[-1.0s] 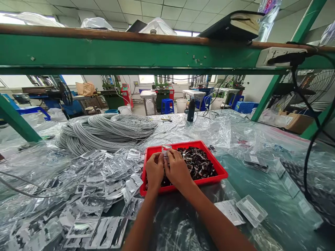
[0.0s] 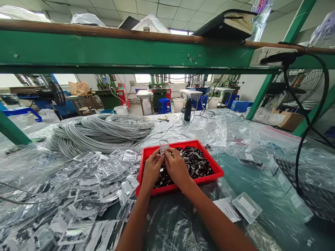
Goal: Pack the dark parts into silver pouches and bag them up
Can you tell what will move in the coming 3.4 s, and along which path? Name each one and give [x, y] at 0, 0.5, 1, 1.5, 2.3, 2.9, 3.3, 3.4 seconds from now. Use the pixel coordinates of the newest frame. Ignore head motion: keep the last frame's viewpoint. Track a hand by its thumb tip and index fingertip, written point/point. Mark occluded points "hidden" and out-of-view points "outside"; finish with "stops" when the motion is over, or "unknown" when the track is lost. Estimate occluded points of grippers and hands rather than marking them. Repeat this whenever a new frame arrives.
thin wooden stick: [190, 198] [190, 198] [190, 198] [190, 198] [209, 221] outside [204, 204] [201, 207]
silver pouch with white label: [164, 149] [162, 154] [102, 153] hidden hidden hidden hidden hidden
silver pouch with white label: [227, 210] [227, 210] [227, 210] [227, 210] [227, 210] [200, 227] [189, 233] [191, 233]
left hand: [164, 155]/[162, 149] [162, 158]/[162, 152] [118, 154]/[112, 146] [170, 162]/[165, 152] [187, 221]/[186, 213] [196, 239]/[192, 215] [195, 245]/[186, 221] [194, 244]/[186, 223]
right hand: [165, 157]/[161, 151] [161, 160]/[159, 157] [179, 151]/[175, 144] [176, 166]/[175, 153] [218, 220]/[212, 218] [255, 234]/outside [185, 196]/[192, 213] [183, 198]/[191, 215]

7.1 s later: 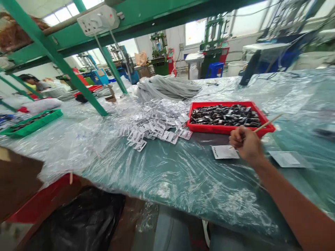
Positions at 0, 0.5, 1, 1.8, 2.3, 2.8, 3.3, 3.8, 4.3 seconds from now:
thin wooden stick: [263, 126] [266, 123] [268, 122] [248, 129] [239, 131] [254, 127] [250, 122] [242, 129] [235, 135]
silver pouch with white label: [225, 152] [225, 152] [225, 152] [221, 151] [220, 151] [224, 149] [222, 147] [219, 119] [219, 114]
right hand: [239, 127]/[242, 139] [245, 119]/[242, 133] [249, 117]/[245, 131] [232, 124]/[231, 139] [222, 132]/[230, 145] [234, 125]/[235, 137] [232, 129]/[239, 139] [224, 117]/[218, 111] [224, 107]/[219, 108]

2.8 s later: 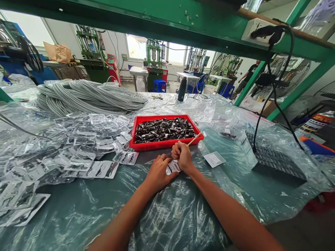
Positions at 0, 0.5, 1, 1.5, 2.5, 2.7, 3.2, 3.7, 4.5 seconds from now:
thin wooden stick: [191, 143] [187, 139] [183, 146] [179, 154] [179, 154] [179, 154] [179, 154] [179, 154] hidden
silver pouch with white label: [173, 167] [171, 166] [162, 139] [163, 132] [160, 132] [159, 131] [157, 130] [155, 120] hidden
left hand: [176, 173]/[173, 163] [171, 175]/[168, 163] [163, 133]/[161, 133] [162, 125]/[162, 125] [160, 126]/[160, 128] [158, 126]/[158, 131] [155, 125]/[154, 130] [154, 122]/[152, 123] unknown
right hand: [176, 143]/[179, 154] [176, 148]/[182, 156] [166, 136]/[161, 130] [167, 125]/[163, 125] [164, 130]/[165, 135] [164, 129]/[159, 124] [161, 127]/[159, 126] [152, 128]/[152, 122] [163, 144]/[163, 143]

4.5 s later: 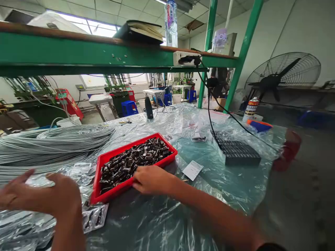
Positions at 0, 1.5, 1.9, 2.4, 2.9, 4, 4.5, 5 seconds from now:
thin wooden stick: hidden [195, 173] [164, 171] [165, 195] [169, 173] [187, 177] [175, 178] [188, 172]
silver pouch with white label: [193, 170] [172, 196] [167, 200] [169, 203] [170, 197] [176, 194] [153, 186] [132, 164]
right hand: [136, 182]/[138, 180] [186, 179]/[182, 188] [155, 171]/[164, 185] [163, 180]/[174, 195] [159, 174]/[167, 187] [173, 178]/[184, 192] [177, 174]/[172, 168] [131, 155]/[133, 157]

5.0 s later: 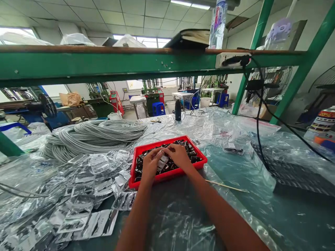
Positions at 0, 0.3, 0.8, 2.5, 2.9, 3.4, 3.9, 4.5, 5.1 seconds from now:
thin wooden stick: [225, 185] [225, 185] [225, 185] [225, 185] [225, 185] [225, 185] [225, 185] [189, 180] [182, 184]
silver pouch with white label: [162, 160] [159, 161] [160, 157] [147, 148] [153, 153] hidden hidden hidden hidden
silver pouch with white label: [233, 147] [233, 147] [233, 147] [233, 147] [233, 147] [226, 138] [186, 199] [189, 208] [189, 208]
left hand: [165, 153]/[164, 150] [157, 156]/[157, 152] [161, 154]/[158, 151] [147, 149]/[145, 152] [147, 153]/[145, 156] unknown
right hand: [163, 152]/[164, 154] [175, 148]/[171, 147] [160, 157]/[160, 155] [163, 152]/[161, 153] [157, 158]/[154, 157] [223, 144]/[218, 137] [196, 208]/[188, 193] [192, 191]/[194, 190] [171, 186]/[182, 199]

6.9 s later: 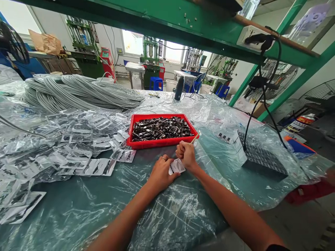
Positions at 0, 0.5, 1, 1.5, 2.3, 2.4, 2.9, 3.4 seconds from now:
thin wooden stick: [192, 142] [183, 146] [187, 151] [187, 154] [181, 148] [181, 148] [181, 148] hidden
silver pouch with white label: [177, 167] [174, 168] [174, 168] [171, 164] [158, 123] [156, 121] [154, 115] [160, 118]
left hand: [179, 174]/[175, 162] [177, 173]/[175, 165] [176, 171]/[173, 165] [173, 165]/[170, 158] [157, 119]/[156, 120] [153, 121]/[154, 120] [147, 119]/[150, 116] [157, 119]/[155, 121]
right hand: [179, 143]/[185, 153] [172, 148]/[180, 157] [174, 152]/[182, 161] [187, 156]/[188, 153] [162, 121]/[159, 121] [166, 122]/[161, 121] [164, 121]/[158, 119] [155, 125]/[153, 120]

